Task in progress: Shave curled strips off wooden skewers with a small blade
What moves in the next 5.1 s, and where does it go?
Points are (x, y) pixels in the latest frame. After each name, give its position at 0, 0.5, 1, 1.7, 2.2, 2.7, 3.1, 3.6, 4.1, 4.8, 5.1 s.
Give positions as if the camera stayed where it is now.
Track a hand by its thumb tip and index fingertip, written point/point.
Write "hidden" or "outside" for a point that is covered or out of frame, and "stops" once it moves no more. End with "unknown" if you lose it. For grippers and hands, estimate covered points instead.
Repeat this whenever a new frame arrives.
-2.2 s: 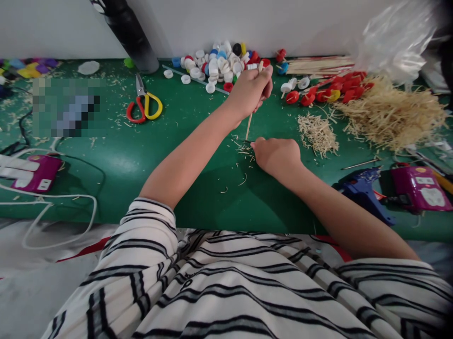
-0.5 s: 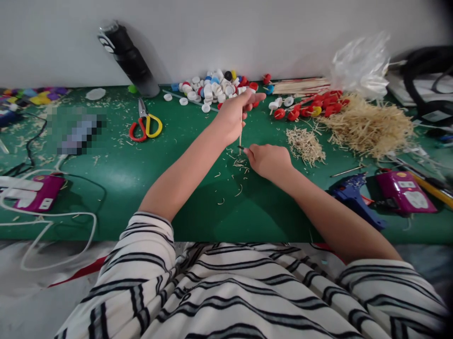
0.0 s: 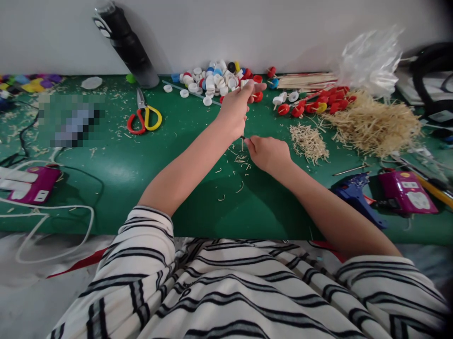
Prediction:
small metal craft knife: (251, 143) (253, 154) (254, 140) (253, 142) (252, 144) (252, 149) (254, 154) (253, 142) (253, 154) (256, 140) (255, 147)
left hand: (255, 76)/(265, 92) (257, 75)/(267, 94) (268, 72)/(272, 96) (264, 80)/(271, 92) (258, 84)/(265, 92) (256, 87)/(260, 102) (260, 85)/(261, 102) (268, 78)/(259, 107) (264, 78)/(256, 110) (263, 79)/(262, 103) (263, 84)/(258, 106)
right hand: (247, 140)/(252, 147) (248, 149)/(254, 155) (250, 139)/(256, 144) (250, 137)/(256, 144) (249, 143)/(255, 149) (250, 148)/(256, 153) (250, 151)/(257, 155) (249, 141)/(256, 146) (248, 151)/(255, 155) (250, 139)/(257, 145) (250, 146)/(257, 151)

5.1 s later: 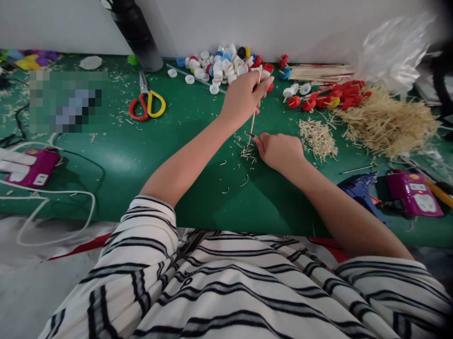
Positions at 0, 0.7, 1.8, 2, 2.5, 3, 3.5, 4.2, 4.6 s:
small metal craft knife: (260, 140) (261, 149) (257, 142) (261, 130) (261, 132) (258, 142) (260, 145) (263, 133) (261, 144)
left hand: (277, 70)/(269, 96) (276, 67)/(272, 89) (280, 66)/(268, 95) (275, 67)/(269, 93) (275, 77)/(272, 95) (272, 71)/(269, 94) (283, 65)/(267, 99) (286, 75)/(268, 103) (273, 63)/(268, 95)
right hand: (256, 138)/(262, 144) (258, 146)/(263, 153) (253, 137)/(260, 141) (257, 128)/(263, 133) (257, 130)/(262, 137) (254, 140)/(259, 147) (255, 143)/(261, 148) (259, 132)/(265, 138) (257, 141)/(261, 148)

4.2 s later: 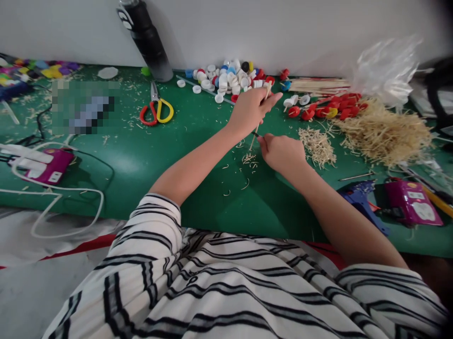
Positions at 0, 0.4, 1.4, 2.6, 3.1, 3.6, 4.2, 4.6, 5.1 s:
small metal craft knife: (264, 140) (262, 151) (262, 139) (260, 145) (261, 147) (261, 155) (262, 146) (262, 155) (262, 147)
left hand: (285, 88)/(269, 112) (273, 79)/(269, 105) (274, 87)/(268, 110) (269, 87)/(267, 109) (267, 87)/(266, 107) (268, 88)/(266, 109) (265, 91)/(263, 110) (266, 92)/(265, 111) (268, 97)/(268, 114)
right hand: (261, 139)/(266, 144) (258, 147)/(263, 154) (257, 138)/(263, 144) (257, 143)/(263, 148) (257, 145)/(263, 151) (258, 152)/(264, 159) (257, 144)/(264, 150) (257, 151)/(263, 158) (258, 145)/(266, 151)

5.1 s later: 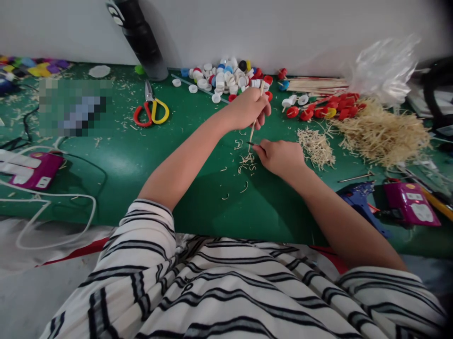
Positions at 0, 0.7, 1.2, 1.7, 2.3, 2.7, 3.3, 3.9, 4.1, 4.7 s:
wooden skewer: (255, 119) (256, 120) (261, 124) (262, 125) (259, 125) stops
small metal craft knife: (260, 149) (262, 150) (263, 156) (269, 155) (268, 158) (268, 157) (268, 160) (268, 153) (270, 156) (266, 165)
left hand: (267, 97)/(267, 115) (268, 103)/(272, 119) (275, 112)/(272, 128) (279, 111)/(272, 129) (273, 109)/(272, 123) (274, 108)/(273, 123) (271, 110)/(272, 124) stops
right hand: (256, 147)/(264, 152) (257, 149)/(264, 154) (259, 151)/(265, 159) (266, 156)/(270, 156) (271, 157)/(263, 151) (271, 157)/(264, 154) (272, 159)/(263, 159) (266, 161)/(258, 153) (266, 162)/(260, 163) (269, 168)/(261, 174)

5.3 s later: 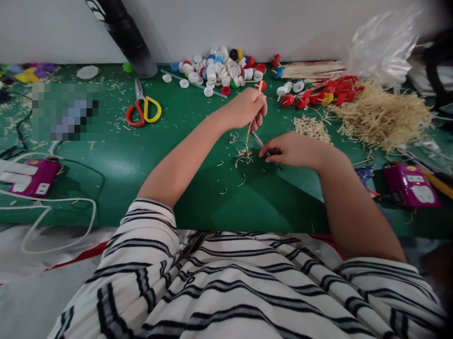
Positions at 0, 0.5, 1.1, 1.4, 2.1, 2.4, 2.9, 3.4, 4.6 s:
wooden skewer: (253, 113) (254, 113) (253, 113) (254, 114) (259, 124) (258, 120) (258, 117) (258, 114) (254, 111)
small metal craft knife: (265, 149) (275, 117) (337, 109) (340, 107) (315, 103) (319, 100) (320, 103) (321, 106) (331, 106)
left hand: (266, 96)/(263, 115) (267, 96)/(263, 115) (266, 96)/(263, 116) (267, 96)/(265, 116) (284, 116)/(291, 120) (281, 116)/(286, 116) (280, 122)/(289, 113) (281, 124)/(288, 112) (285, 83)/(278, 108)
right hand: (267, 159)/(260, 159) (272, 135)/(267, 135) (294, 108)/(286, 103) (290, 112)/(284, 98) (311, 107)/(307, 50) (349, 101)/(327, 40) (350, 101)/(336, 48) (348, 101)/(324, 63) (363, 94)/(318, 71)

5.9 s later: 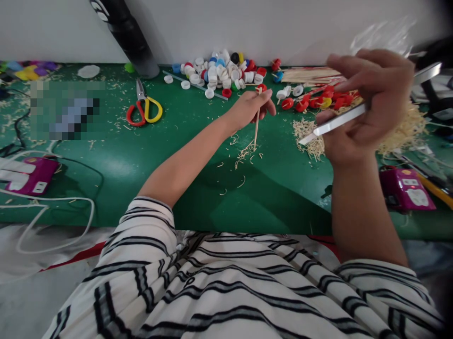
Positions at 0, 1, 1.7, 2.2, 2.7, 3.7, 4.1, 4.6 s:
small metal craft knife: (367, 106) (360, 103) (360, 95) (389, 71) (331, 112) (281, 148) (301, 125) (369, 102)
left hand: (277, 78)/(274, 116) (275, 77)/(274, 116) (276, 77)/(274, 117) (269, 72)/(272, 102) (262, 71)/(270, 98) (268, 74)/(265, 107) (268, 75)/(264, 108) (270, 77)/(260, 111)
right hand: (320, 115)/(335, 83) (401, 51)/(308, 106) (374, 60)/(319, 100) (366, 66)/(372, 54) unknown

